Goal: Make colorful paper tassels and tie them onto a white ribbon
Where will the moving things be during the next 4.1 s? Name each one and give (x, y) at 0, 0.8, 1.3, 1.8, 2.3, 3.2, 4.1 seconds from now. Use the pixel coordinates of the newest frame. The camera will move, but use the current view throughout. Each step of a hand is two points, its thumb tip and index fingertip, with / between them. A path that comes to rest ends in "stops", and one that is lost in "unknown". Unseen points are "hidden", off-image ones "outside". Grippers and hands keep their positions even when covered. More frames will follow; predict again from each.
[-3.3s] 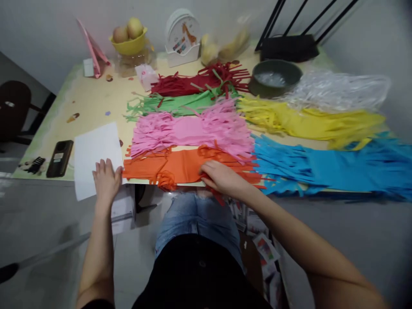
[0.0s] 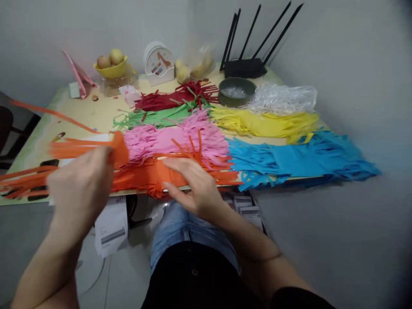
orange fringed paper sheet (tassel): (97, 156) (165, 141) (167, 144) (173, 152) (171, 151) (166, 155) (171, 158)
left hand: (110, 160)/(114, 158) (146, 143)/(145, 141) (129, 152)/(140, 150) (167, 152)/(159, 157) (167, 155)/(146, 163) (142, 163)/(147, 165) (163, 168)/(157, 166)
right hand: (164, 183)/(161, 165) (185, 132)/(185, 132) (199, 136)/(196, 136) (198, 138)/(190, 144) (178, 152)/(180, 146) (196, 154)/(191, 156) (185, 156)/(187, 155)

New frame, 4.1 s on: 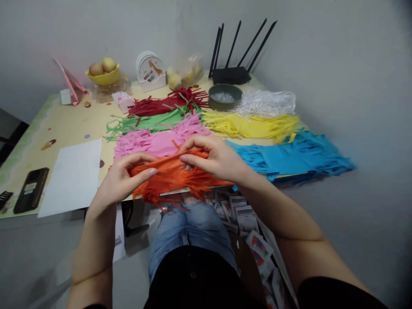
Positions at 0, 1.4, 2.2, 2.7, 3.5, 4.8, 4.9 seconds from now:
orange fringed paper sheet (tassel): (167, 161) (167, 161) (172, 171) (171, 162) (169, 161) (173, 164) (175, 166)
left hand: (159, 171)/(153, 170) (153, 169)/(155, 161) (167, 176)/(168, 177) (162, 170)/(165, 170) (161, 165)/(161, 163) (162, 171)/(168, 168) (167, 171)/(171, 169)
right hand: (180, 159)/(182, 158) (184, 163)/(175, 163) (189, 173)/(179, 180) (182, 170)/(175, 162) (179, 162)/(174, 155) (188, 168)/(177, 174) (189, 170)/(177, 176)

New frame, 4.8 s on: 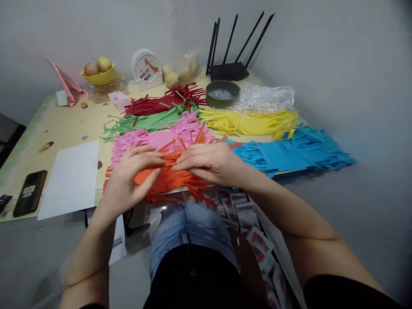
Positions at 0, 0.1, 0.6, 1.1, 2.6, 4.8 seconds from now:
orange fringed paper sheet (tassel): (169, 164) (171, 167) (164, 163) (160, 159) (163, 161) (205, 133)
left hand: (158, 172)/(164, 169) (163, 172)/(167, 169) (153, 165)/(166, 160) (150, 161)/(157, 156) (157, 163)/(161, 159) unknown
right hand: (184, 168)/(174, 174) (184, 170)/(174, 176) (164, 170)/(167, 171) (165, 167)/(162, 158) (170, 165)/(163, 165) (209, 128)/(198, 137)

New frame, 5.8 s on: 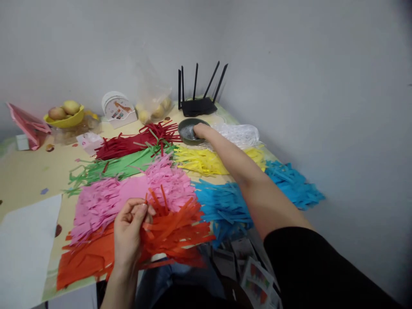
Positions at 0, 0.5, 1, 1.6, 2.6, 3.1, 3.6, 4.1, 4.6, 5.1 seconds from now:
orange fringed paper sheet (tassel): (158, 223) (146, 231) (133, 234) (115, 288) (106, 308) outside outside outside outside outside
small clear elastic band: hidden (189, 136) (141, 212) (121, 268) (115, 282) (115, 282) (115, 282) (111, 297) (110, 294) (101, 294)
left hand: (147, 205)/(144, 206) (135, 214)/(134, 213) (129, 227)/(130, 224) (120, 276)/(123, 272) (118, 286)/(112, 288) (118, 285)/(113, 280) (119, 292)/(114, 285) (114, 305)/(108, 288) (108, 304)/(108, 301) (97, 301)/(99, 295)

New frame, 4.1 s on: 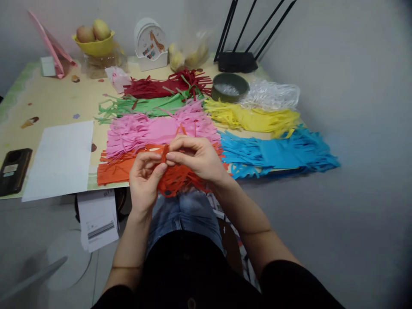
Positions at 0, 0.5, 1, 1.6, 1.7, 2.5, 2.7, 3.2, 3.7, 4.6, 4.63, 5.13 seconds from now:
orange fringed paper sheet (tassel): (165, 158) (163, 160) (155, 161) (35, 179) (27, 166) (43, 161) stops
orange fringed paper sheet (tassel): hidden hidden hidden hidden hidden (164, 163) (164, 163) (163, 163) (162, 151) (167, 153) (167, 153) (171, 153)
stack of orange fringed paper: (166, 172) (166, 172) (166, 172) (166, 172) (166, 172) (166, 172) (166, 172) (164, 165) (162, 153) (171, 155) stops
small clear elastic band: (166, 159) (164, 157) (156, 157) hidden hidden hidden hidden hidden hidden hidden hidden hidden
left hand: (167, 166)/(158, 159) (164, 162)/(161, 163) (153, 161)/(152, 162) (24, 134)/(12, 131) (27, 139)/(18, 140) (142, 184)/(144, 178) (130, 184)/(133, 178) (137, 179)/(140, 165) (115, 165)/(120, 155) (170, 169)/(171, 156) (171, 170)/(171, 155) (166, 167)/(165, 161)
right hand: (165, 157)/(167, 158) (167, 157)/(166, 162) (161, 159)/(160, 163) (166, 154)/(165, 154) (171, 159)/(169, 159) (183, 171)/(182, 172) (185, 170)/(182, 171) (184, 169)/(180, 168) (188, 161)/(178, 155) (177, 168)/(170, 165) (177, 167)/(171, 165) (182, 163)/(182, 162)

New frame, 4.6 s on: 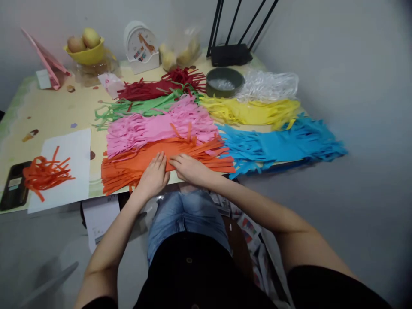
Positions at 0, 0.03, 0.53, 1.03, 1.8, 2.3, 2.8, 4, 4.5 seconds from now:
orange fringed paper sheet (tassel): (164, 155) (164, 155) (168, 155) (169, 155) (166, 155) (89, 153) hidden (162, 143) (158, 145)
left hand: (169, 171)/(169, 157) (170, 172)/(169, 157) (165, 169)/(163, 163) (163, 164)/(164, 164) (158, 159)/(160, 157) (90, 159)/(103, 158) unknown
right hand: (176, 170)/(168, 166) (176, 168)/(170, 166) (181, 164)/(181, 163) (178, 166)/(179, 162) (168, 173)/(163, 167) (170, 158)/(167, 146) (158, 161)/(153, 149) (205, 128)/(181, 129) (170, 136)/(175, 139)

